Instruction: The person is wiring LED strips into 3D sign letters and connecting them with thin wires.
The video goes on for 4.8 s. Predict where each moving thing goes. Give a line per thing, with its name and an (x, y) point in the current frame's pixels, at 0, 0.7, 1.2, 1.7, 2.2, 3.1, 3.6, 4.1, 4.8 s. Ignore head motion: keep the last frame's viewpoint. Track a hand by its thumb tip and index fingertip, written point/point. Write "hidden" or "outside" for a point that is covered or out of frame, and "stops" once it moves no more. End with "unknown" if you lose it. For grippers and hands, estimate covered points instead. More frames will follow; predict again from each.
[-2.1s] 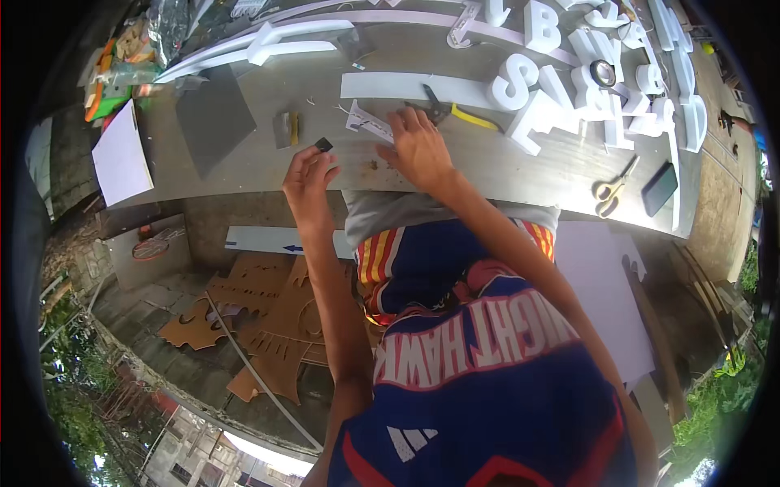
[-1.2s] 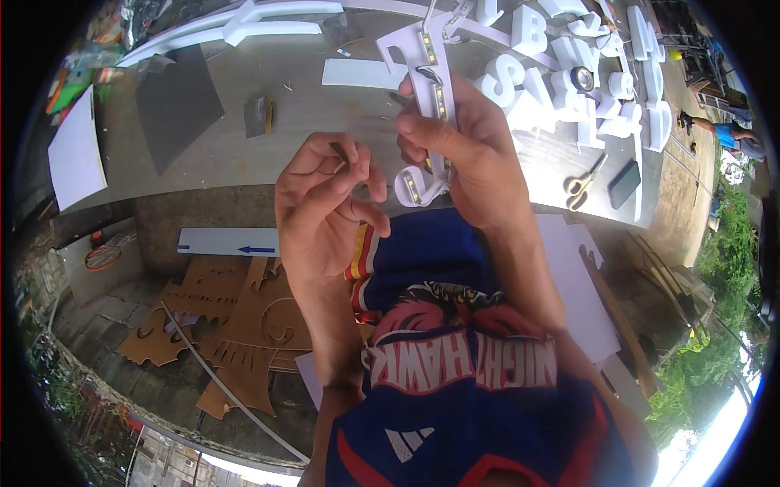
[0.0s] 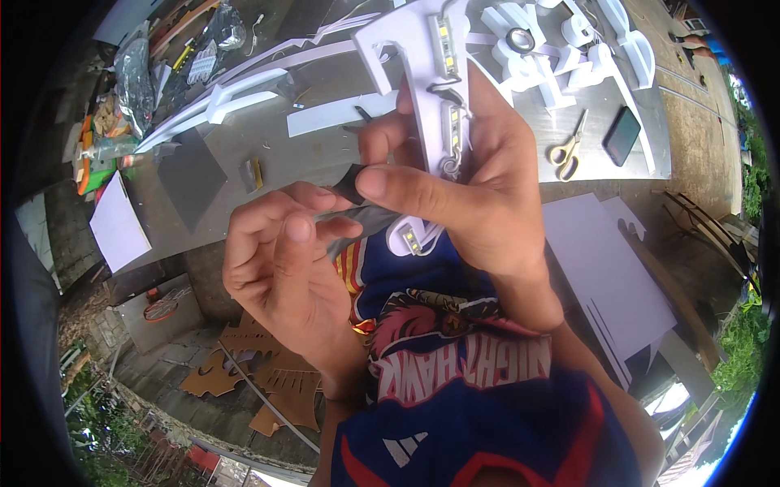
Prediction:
white letter cutout with LED strips and wires: (441, 116) (434, 140) (429, 146) (405, 137) (376, 139) (368, 163) (375, 187) (380, 196) (369, 198)
small piece of black tape: (351, 184) (368, 206) (396, 156) (380, 148) (365, 142) (359, 178) (354, 197) (374, 205) (368, 216)
left hand: (297, 215)/(290, 194) (329, 236)/(213, 205) (378, 186)/(253, 181) (361, 148)/(268, 150) (348, 155)/(263, 149) (331, 194)/(266, 146) (327, 210)/(273, 177) (343, 211)/(273, 180) (350, 221)/(257, 197)
right hand: (359, 185)/(389, 79) (498, 94)/(382, 112) (444, 109)/(393, 167) (428, 103)/(363, 137) (407, 132)/(398, 99) (377, 165)/(373, 145) (390, 180)/(386, 155) (409, 197)/(396, 174) (387, 239)/(393, 185)

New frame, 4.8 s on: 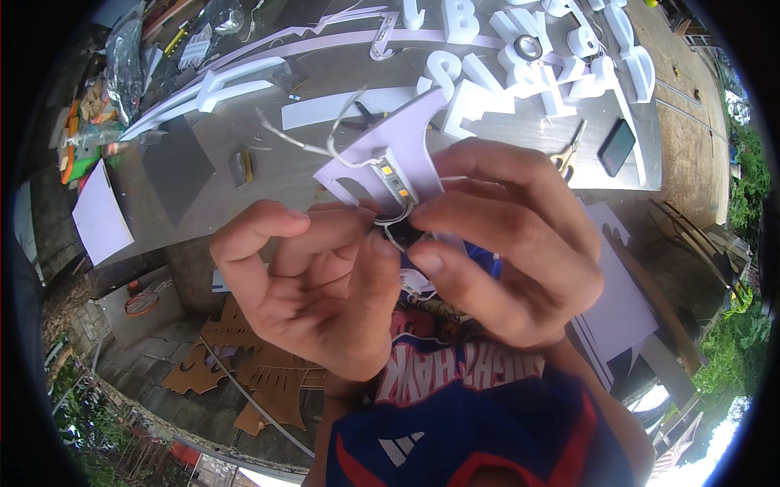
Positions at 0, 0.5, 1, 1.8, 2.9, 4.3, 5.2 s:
white letter cutout with LED strips and wires: (402, 213) (402, 220) (412, 238) (430, 242) (443, 225) (434, 213) (312, 139)
small piece of black tape: (401, 231) (400, 240) (411, 253) (418, 269) (445, 237) (425, 204) (308, 133)
left hand: (382, 237)/(272, 204) (379, 263)/(297, 204) (388, 270)/(285, 205) (407, 323)/(316, 195) (455, 300)/(357, 203) (421, 220)/(352, 161) (305, 137)/(290, 129)
right hand: (416, 255)/(429, 200) (429, 261)/(433, 220) (440, 239)/(446, 212) (450, 254)/(458, 223) (470, 254)/(468, 208) (445, 210)/(452, 201) (315, 130)/(318, 125)

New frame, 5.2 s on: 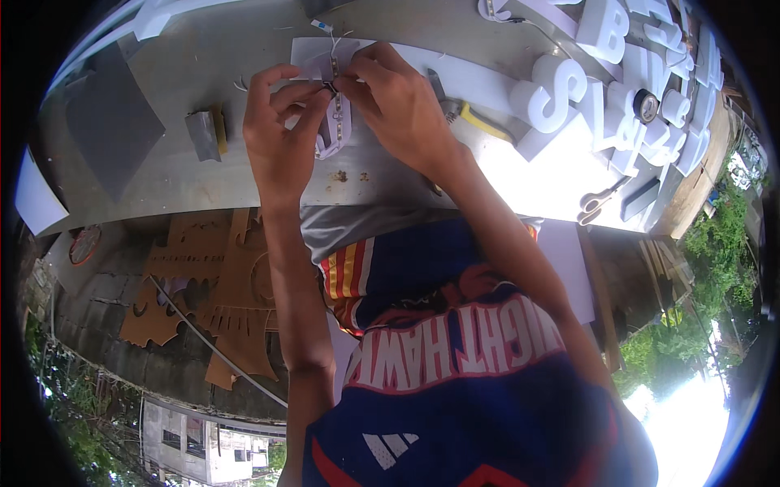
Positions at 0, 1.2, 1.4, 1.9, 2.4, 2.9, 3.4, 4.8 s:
left hand: (325, 92)/(298, 72) (327, 92)/(311, 79) (326, 94)/(313, 81) (325, 91)/(314, 82) (326, 91)/(314, 82) (321, 88)/(311, 80) (317, 90)/(309, 83) (314, 88)/(310, 77)
right hand: (345, 85)/(351, 75) (348, 92)/(348, 74) (349, 91)/(348, 75) (342, 86)/(344, 75) (339, 86)/(341, 71) (347, 99)/(336, 85) (341, 94)/(334, 66) (339, 81)/(344, 75)

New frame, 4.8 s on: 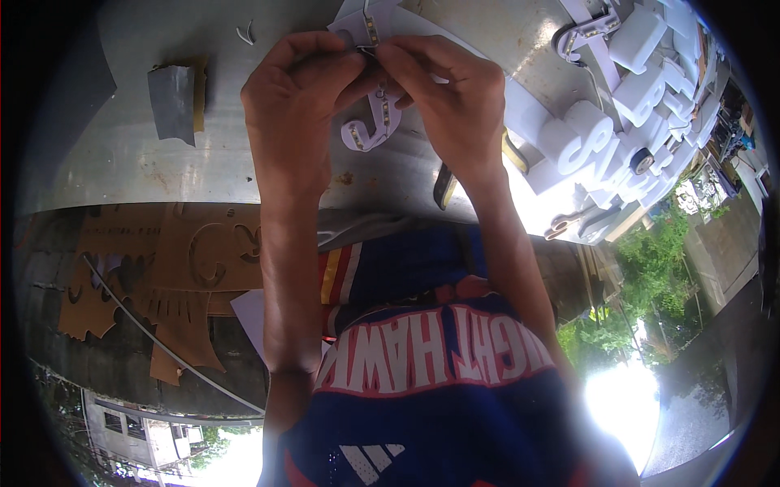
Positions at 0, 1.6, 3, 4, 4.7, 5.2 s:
small piece of black tape: (367, 54) hidden (375, 46) (377, 60) (380, 65) (371, 59)
left hand: (352, 56)/(344, 39) (340, 61)/(328, 36) (355, 61)/(325, 38) (370, 62)/(325, 46) (367, 61)/(308, 58) (355, 64)/(304, 57)
right hand: (387, 58)/(389, 50) (368, 85)/(365, 51) (393, 48)/(411, 13) (396, 75)/(411, 53) (400, 86)/(402, 67) (380, 82)/(387, 65)

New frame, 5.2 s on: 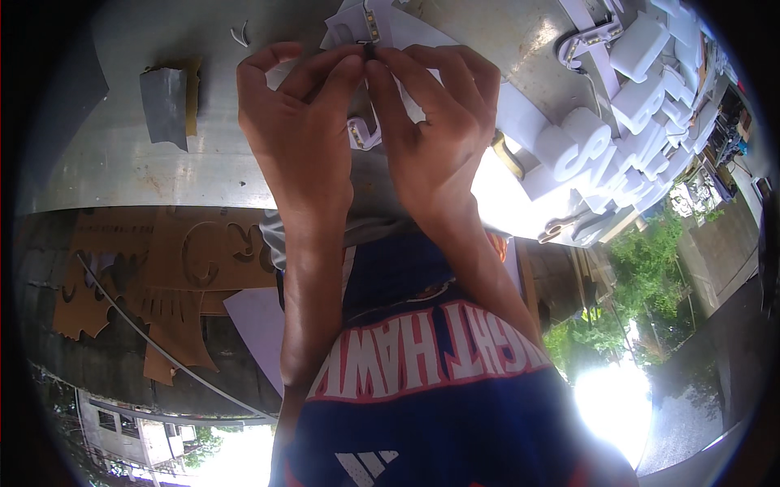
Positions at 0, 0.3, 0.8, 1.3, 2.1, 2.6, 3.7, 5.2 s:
left hand: (353, 54)/(300, 47) (341, 53)/(297, 43) (347, 44)/(302, 37) (360, 51)/(315, 37) (353, 57)/(303, 41) (352, 58)/(300, 40) (353, 59)/(298, 42) (278, 42)/(306, 49)
right hand: (377, 74)/(385, 56) (371, 64)/(379, 47) (378, 60)/(381, 43) (394, 58)/(388, 46) (387, 66)/(386, 50) (383, 66)/(384, 54) (381, 59)/(389, 47) (385, 63)/(386, 52)

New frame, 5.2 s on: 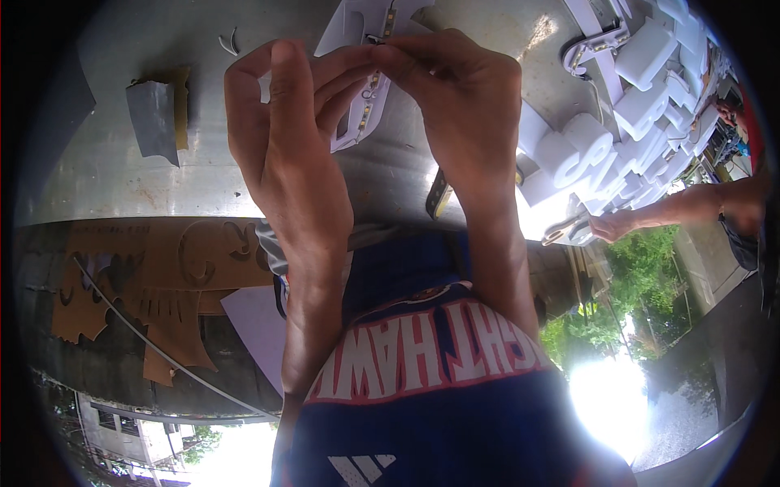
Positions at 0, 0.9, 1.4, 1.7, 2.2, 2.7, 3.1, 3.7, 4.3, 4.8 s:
white letter cutout with LED strips and wires: (375, 68) (376, 58) (384, 57) (382, 58) (387, 55) (385, 56) (387, 58) (377, 53) (391, 47) (386, 51)
small piece of black tape: (377, 40) (384, 38) (391, 36) (390, 36) (393, 35) (390, 38) (398, 40) (386, 33) (388, 28) hidden
left hand: (280, 36)/(306, 43) (388, 69)/(375, 51) (396, 72)/(379, 54) (391, 75)/(376, 55) (393, 69)/(382, 55) (393, 71)/(378, 53) (397, 72)/(376, 46) (389, 70)/(375, 37) (384, 46)/(376, 34) (372, 43)/(370, 39)
right hand: (386, 58)/(387, 46) (401, 51)/(401, 48) (401, 56)/(417, 41) (398, 56)/(412, 41) (414, 47)/(415, 45) (403, 54)/(420, 40) (418, 52)/(419, 43) (406, 50)/(412, 41) (407, 39)/(406, 26) (402, 49)/(401, 38)

